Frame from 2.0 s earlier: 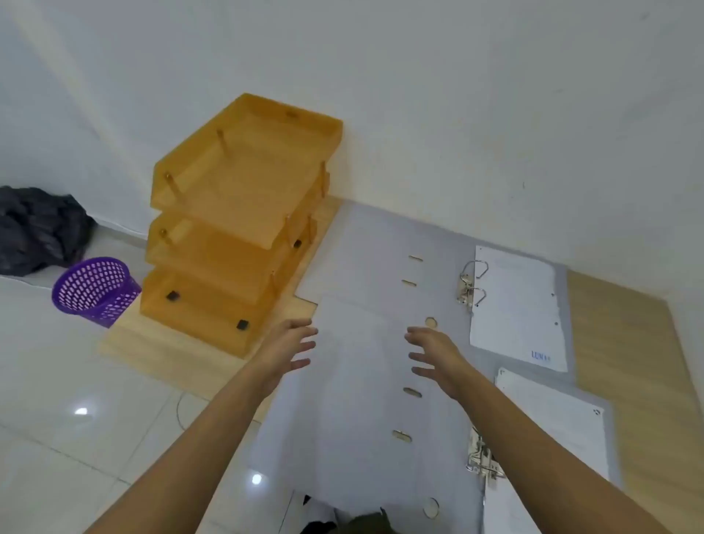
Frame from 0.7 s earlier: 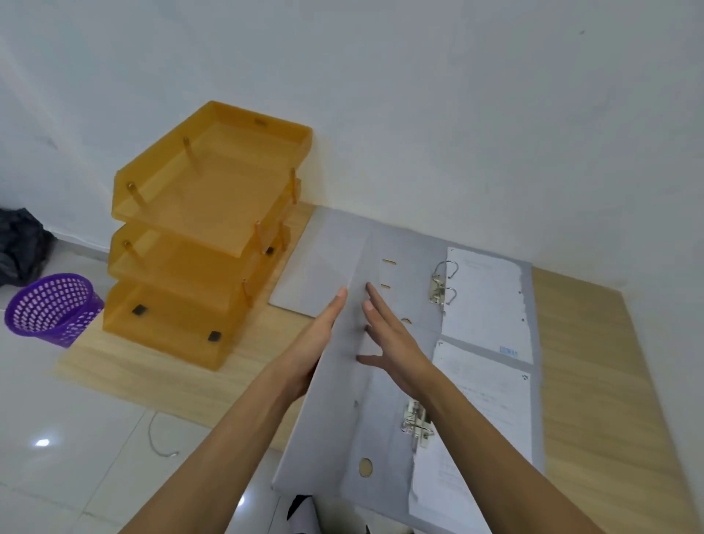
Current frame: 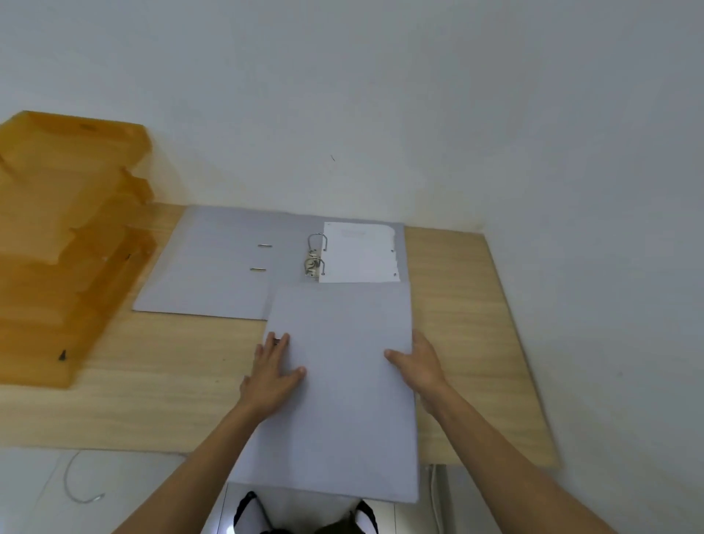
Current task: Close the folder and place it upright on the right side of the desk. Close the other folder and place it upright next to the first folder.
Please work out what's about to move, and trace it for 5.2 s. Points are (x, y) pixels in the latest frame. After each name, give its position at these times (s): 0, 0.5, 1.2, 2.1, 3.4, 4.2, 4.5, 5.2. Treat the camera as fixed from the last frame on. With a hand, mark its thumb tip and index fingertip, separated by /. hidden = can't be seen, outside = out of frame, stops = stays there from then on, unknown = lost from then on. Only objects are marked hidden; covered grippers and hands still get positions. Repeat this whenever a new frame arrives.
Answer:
grey lever arch binder: (336, 385) (346, 390) (351, 388) (473, 272) (546, 225) (545, 223) (444, 252) (444, 252)
left hand: (304, 365)/(283, 334) (308, 374)/(284, 349) (302, 325)/(323, 348) (486, 308)/(495, 267) (540, 269)/(532, 218) (513, 271)/(511, 244) (466, 267)/(465, 249) (238, 293)/(241, 285)
right hand: (386, 355)/(391, 333) (379, 392)/(401, 349) (361, 361)/(378, 352) (477, 274)/(507, 226) (556, 287)/(547, 271) (538, 281)/(535, 273) (491, 275)/(486, 269) (284, 285)/(280, 281)

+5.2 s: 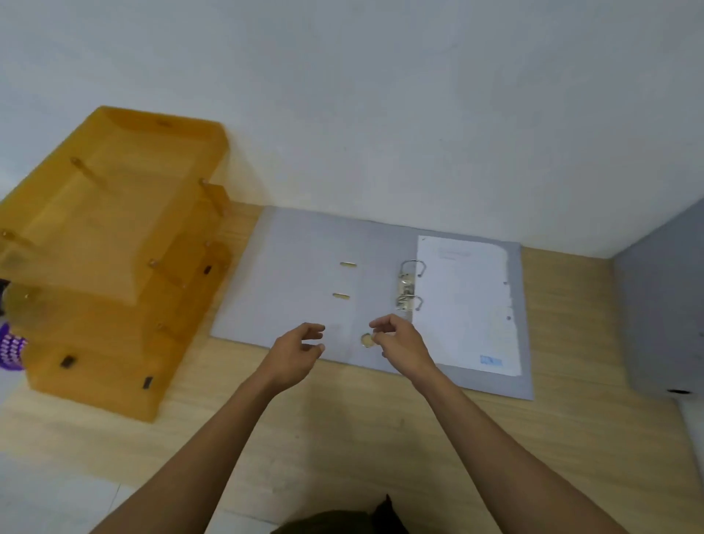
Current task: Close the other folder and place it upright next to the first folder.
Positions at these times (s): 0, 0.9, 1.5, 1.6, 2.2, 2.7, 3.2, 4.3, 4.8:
grey lever arch binder: (380, 299) (380, 299) (341, 334) (343, 331) (393, 324) (423, 343) (422, 347) (532, 290) (652, 317)
left hand: (321, 344)/(324, 327) (247, 346)/(212, 339) (204, 325)/(209, 296) (212, 301)/(227, 282) (359, 297)/(350, 275) (377, 346)/(353, 325) (387, 366)/(357, 331) (596, 370)/(577, 311) (701, 434)/(665, 305)
right hand: (375, 336)/(369, 328) (317, 335)/(328, 320) (213, 302)/(226, 280) (220, 282)/(234, 258) (377, 289)/(380, 254) (471, 350)/(505, 327) (433, 385)/(446, 347) (604, 326)/(628, 273) outside

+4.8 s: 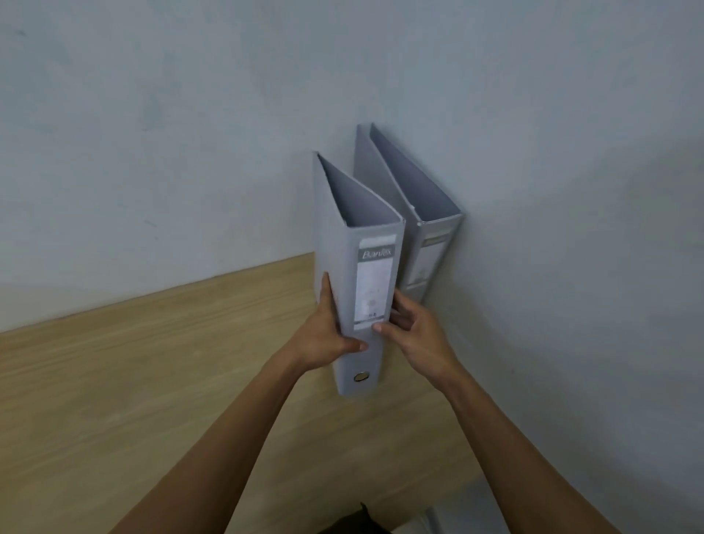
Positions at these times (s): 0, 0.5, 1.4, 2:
grey lever arch binder: (357, 275) (367, 262) (365, 240) (372, 239)
left hand: (367, 348)/(326, 269) (375, 336)/(348, 270) (375, 308)/(353, 261) (359, 313)/(335, 273)
right hand: (376, 327)/(380, 285) (401, 312)/(402, 291) (398, 287)/(405, 292) (386, 299)/(387, 302)

